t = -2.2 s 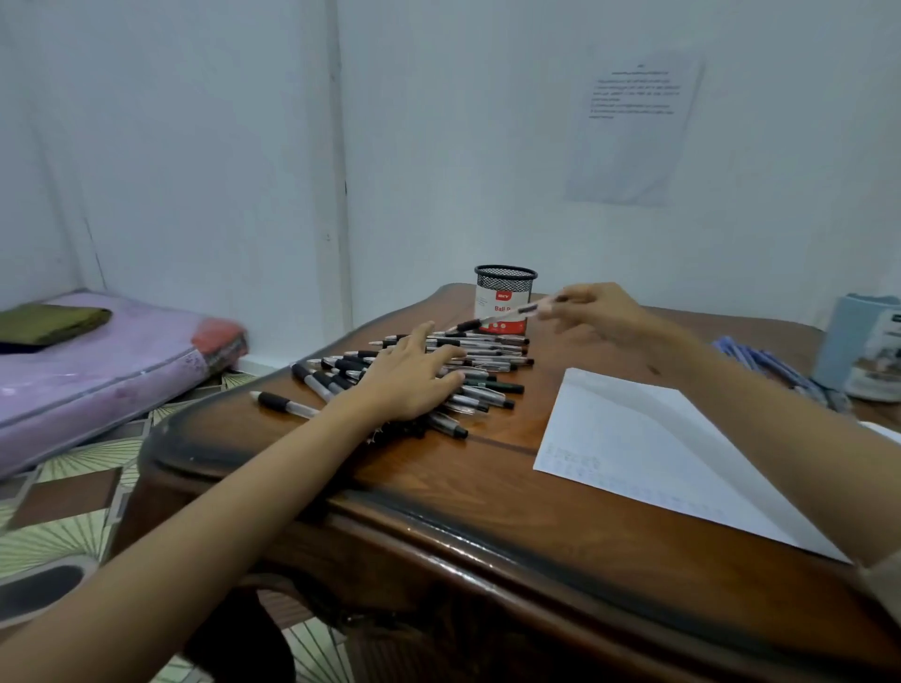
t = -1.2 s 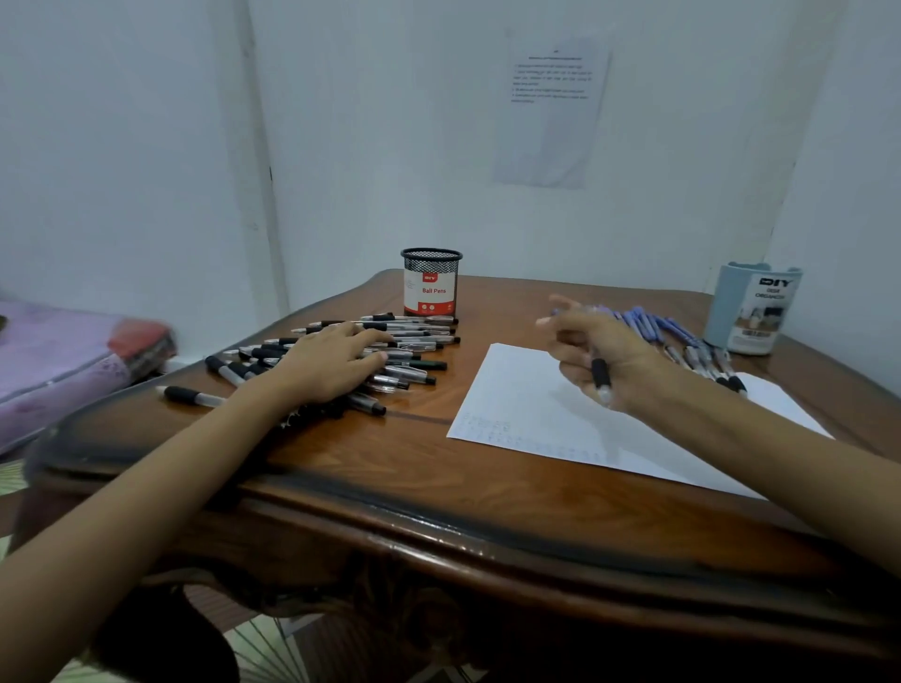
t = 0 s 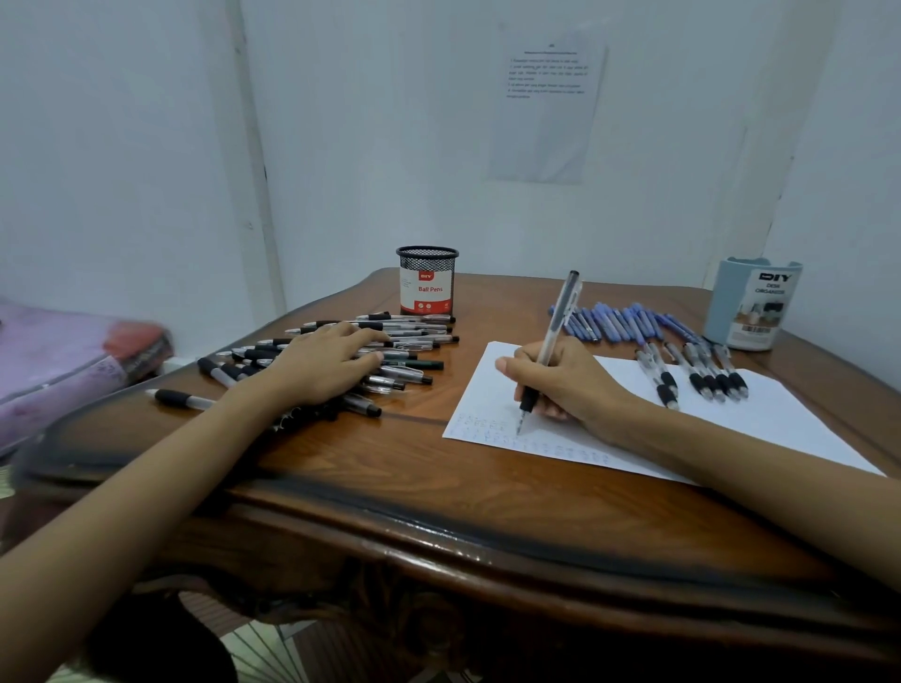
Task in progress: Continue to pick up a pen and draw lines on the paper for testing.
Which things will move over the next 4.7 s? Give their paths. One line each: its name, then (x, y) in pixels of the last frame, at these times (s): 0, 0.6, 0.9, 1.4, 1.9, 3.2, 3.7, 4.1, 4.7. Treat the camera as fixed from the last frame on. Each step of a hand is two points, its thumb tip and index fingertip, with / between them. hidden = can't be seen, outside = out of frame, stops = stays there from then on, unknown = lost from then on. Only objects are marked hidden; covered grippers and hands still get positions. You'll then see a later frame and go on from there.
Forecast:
clear pen with black grip: (548, 349) (551, 347) (551, 348) (554, 344) (572, 315) (537, 366) (601, 332) hidden hidden
right hand: (491, 356)/(522, 390) (502, 356)/(519, 388) (505, 359)/(520, 389) (508, 355)/(526, 384) (517, 317)/(531, 343) (510, 315)/(473, 345) (587, 320)/(579, 335) (656, 348)/(681, 355) (446, 314)/(445, 310)

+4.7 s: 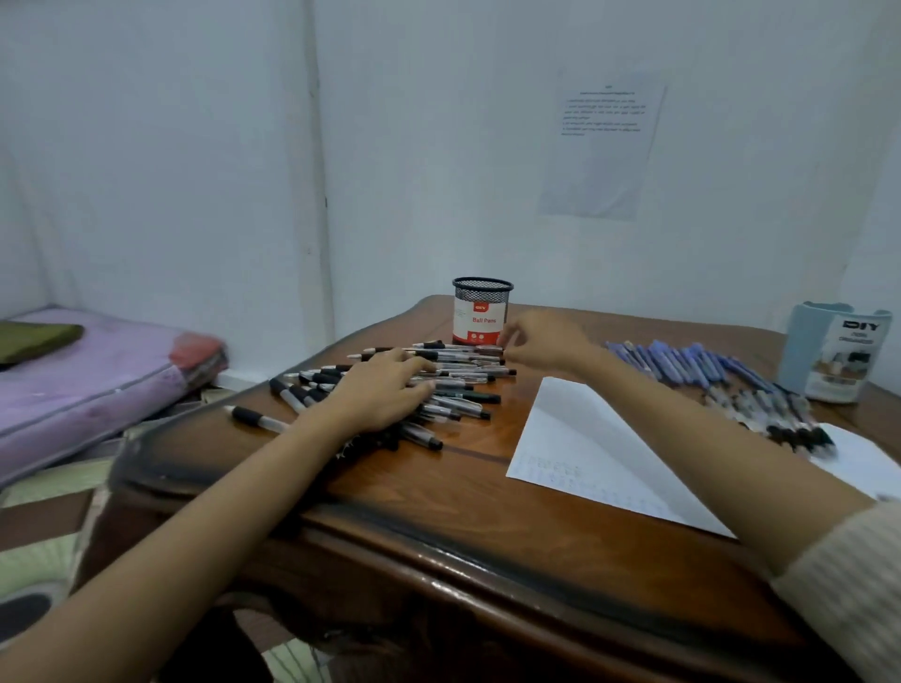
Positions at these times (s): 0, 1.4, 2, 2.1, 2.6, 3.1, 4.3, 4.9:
clear pen with black grip: hidden (647, 422) (656, 399) (655, 427) (651, 432) (637, 405) (640, 400) (636, 394)
right hand: (499, 347)/(497, 343) (620, 377)/(618, 351) (626, 345)/(641, 378) (605, 353)/(608, 387) (598, 365)/(599, 355) (603, 401)/(605, 375) (578, 410)/(621, 429) (566, 388)/(563, 427)

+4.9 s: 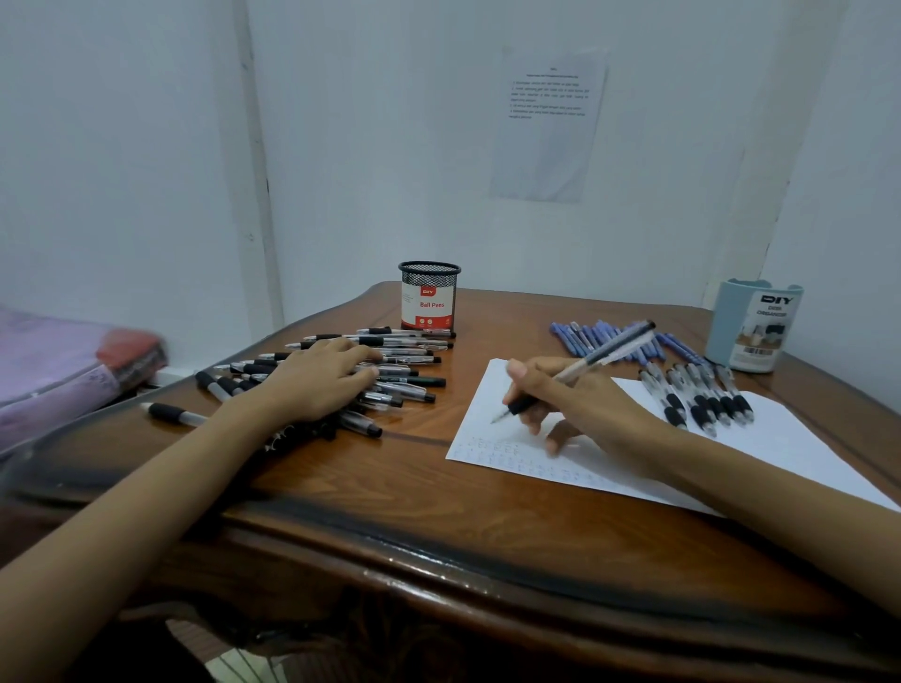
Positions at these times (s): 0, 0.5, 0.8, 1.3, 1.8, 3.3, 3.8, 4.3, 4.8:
clear pen with black grip: (574, 370) (562, 367) (563, 365) (565, 364) (567, 359) (564, 375) (676, 368) hidden hidden
left hand: (379, 361)/(386, 349) (378, 360)/(387, 347) (378, 360)/(387, 347) (378, 359)/(387, 347) (379, 360)/(388, 347) (378, 362)/(387, 350) (379, 362)/(388, 348) (382, 359)/(387, 349) (304, 344)/(309, 338)
right hand: (506, 368)/(506, 407) (497, 388)/(532, 419) (503, 387)/(532, 417) (508, 386)/(536, 415) (507, 382)/(537, 411) (540, 343)/(520, 320) (658, 363)/(667, 368) (604, 338)/(594, 333) (397, 328)/(370, 321)

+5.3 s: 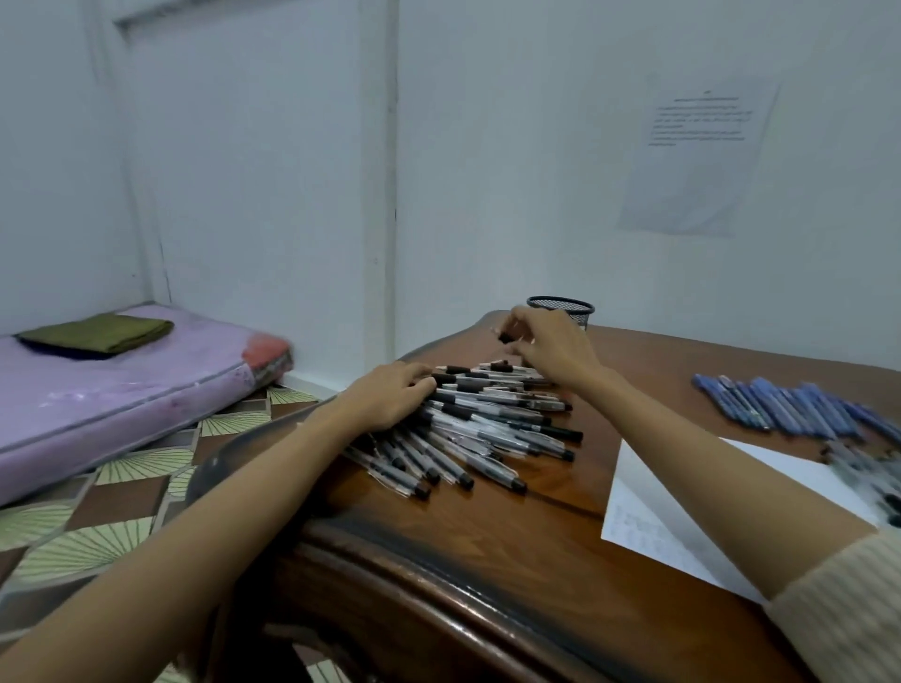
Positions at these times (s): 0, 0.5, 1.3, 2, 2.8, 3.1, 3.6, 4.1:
clear pen with black grip: (512, 337) (709, 386) (880, 422) (802, 473) (792, 467) (789, 463) (787, 464) (795, 457)
left hand: (434, 375)/(435, 367) (545, 377)/(549, 366) (594, 420)/(607, 408) (629, 438)/(631, 418) (637, 478)/(649, 443) stops
right hand: (504, 342)/(500, 331) (703, 332)/(718, 300) (787, 378)/(747, 423) (725, 442)/(740, 400) (685, 467)/(762, 510) (696, 482)/(763, 513) (694, 477)/(758, 512) (702, 475)/(762, 506)

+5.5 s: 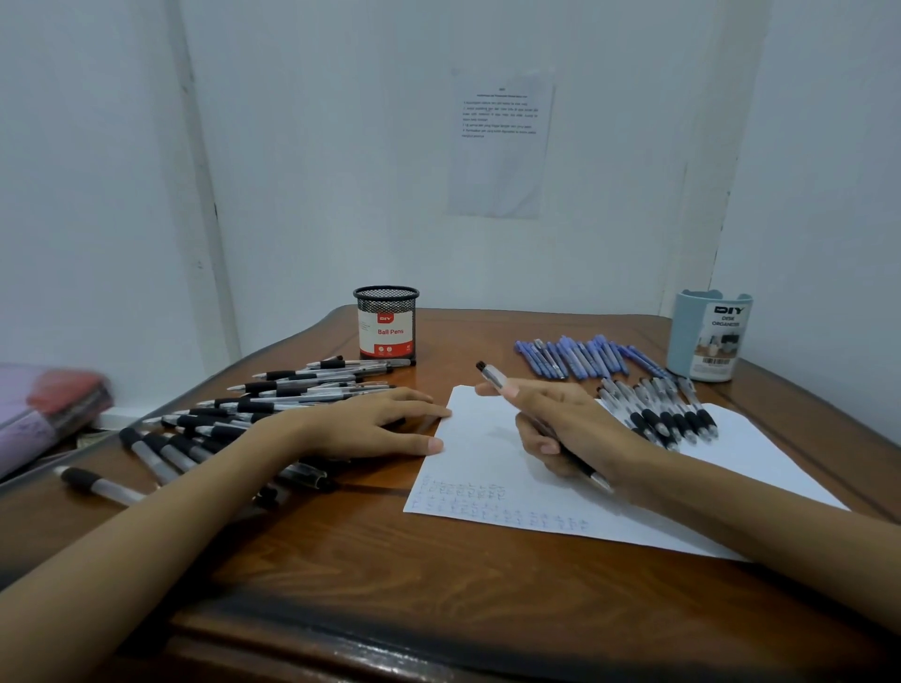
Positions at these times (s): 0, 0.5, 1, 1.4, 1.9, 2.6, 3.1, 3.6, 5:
clear pen with black grip: (543, 427) (650, 384) hidden hidden hidden hidden hidden hidden hidden
clear pen with black grip: hidden hidden hidden (346, 394) (355, 387) (516, 339) (565, 399) (587, 391) (553, 405)
left hand: (445, 443)/(461, 409) (447, 443)/(461, 410) (380, 375)/(384, 356) (297, 384)/(296, 371) (293, 383)/(294, 367) (377, 373)/(390, 353) (454, 418)/(468, 404) (450, 426)/(462, 409) (449, 427)/(463, 410)
right hand: (501, 384)/(471, 388) (637, 381)/(658, 400) (499, 349)/(490, 348) (366, 397)/(357, 384) (389, 388)/(381, 371) (511, 279)/(509, 264) (544, 359)/(539, 334) (552, 359)/(576, 369) (493, 433)/(537, 446)

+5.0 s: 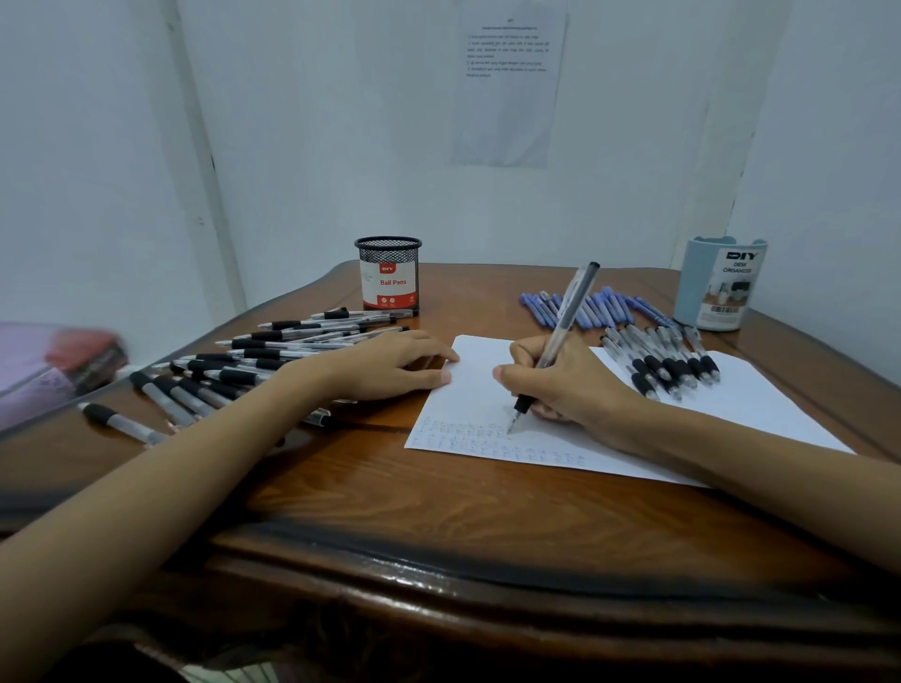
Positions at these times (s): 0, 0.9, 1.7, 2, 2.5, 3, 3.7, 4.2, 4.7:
clear pen with black grip: (553, 346) (570, 327) (554, 342) (649, 332) hidden hidden hidden hidden hidden
clear pen with black grip: hidden hidden hidden hidden hidden hidden (396, 260) (577, 314) (567, 345)
left hand: (451, 372)/(465, 357) (452, 373)/(463, 357) (452, 372)/(466, 355) (451, 372)/(465, 355) (443, 352)/(456, 341) (304, 314)/(303, 298) (302, 317)/(306, 298) (451, 353)/(464, 342) (458, 371)/(474, 361)
right hand: (493, 376)/(536, 386) (488, 333)/(532, 370) (529, 306)/(507, 334) (628, 320)/(635, 334) (647, 294)/(663, 304) (403, 285)/(380, 280) (377, 248)/(385, 234) (555, 325)/(559, 319) (552, 334)/(550, 264)

